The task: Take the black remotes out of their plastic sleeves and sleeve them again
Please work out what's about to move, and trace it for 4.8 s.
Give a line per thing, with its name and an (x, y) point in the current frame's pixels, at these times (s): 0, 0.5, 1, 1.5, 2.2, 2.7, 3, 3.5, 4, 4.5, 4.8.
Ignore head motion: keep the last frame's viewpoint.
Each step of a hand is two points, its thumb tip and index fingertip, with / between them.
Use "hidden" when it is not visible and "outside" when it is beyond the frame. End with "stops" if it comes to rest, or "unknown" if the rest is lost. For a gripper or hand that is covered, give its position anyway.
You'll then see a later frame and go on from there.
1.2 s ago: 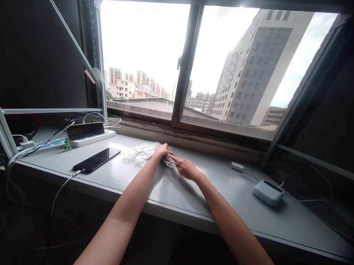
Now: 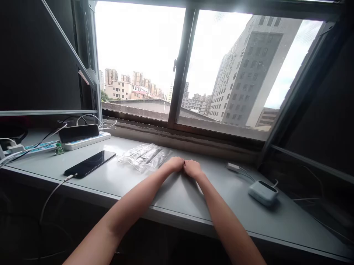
black remote in clear plastic sleeve: (162, 158) (162, 158) (162, 158) (162, 158) (162, 158) (166, 154) (169, 152) (171, 147) (172, 148) (175, 149) (177, 150)
left hand: (181, 163)/(180, 164) (178, 159)/(183, 154) (159, 147)/(167, 142) (157, 147)/(163, 146) (163, 154)/(161, 154) unknown
right hand: (186, 164)/(184, 167) (191, 163)/(189, 165) (191, 164)/(189, 165) (190, 165)/(188, 165) (188, 165)/(187, 163) (185, 162)/(183, 162) (181, 155)/(177, 153) (184, 149)/(184, 152) (181, 151)/(180, 153) (185, 151)/(181, 152) (186, 150)/(182, 150)

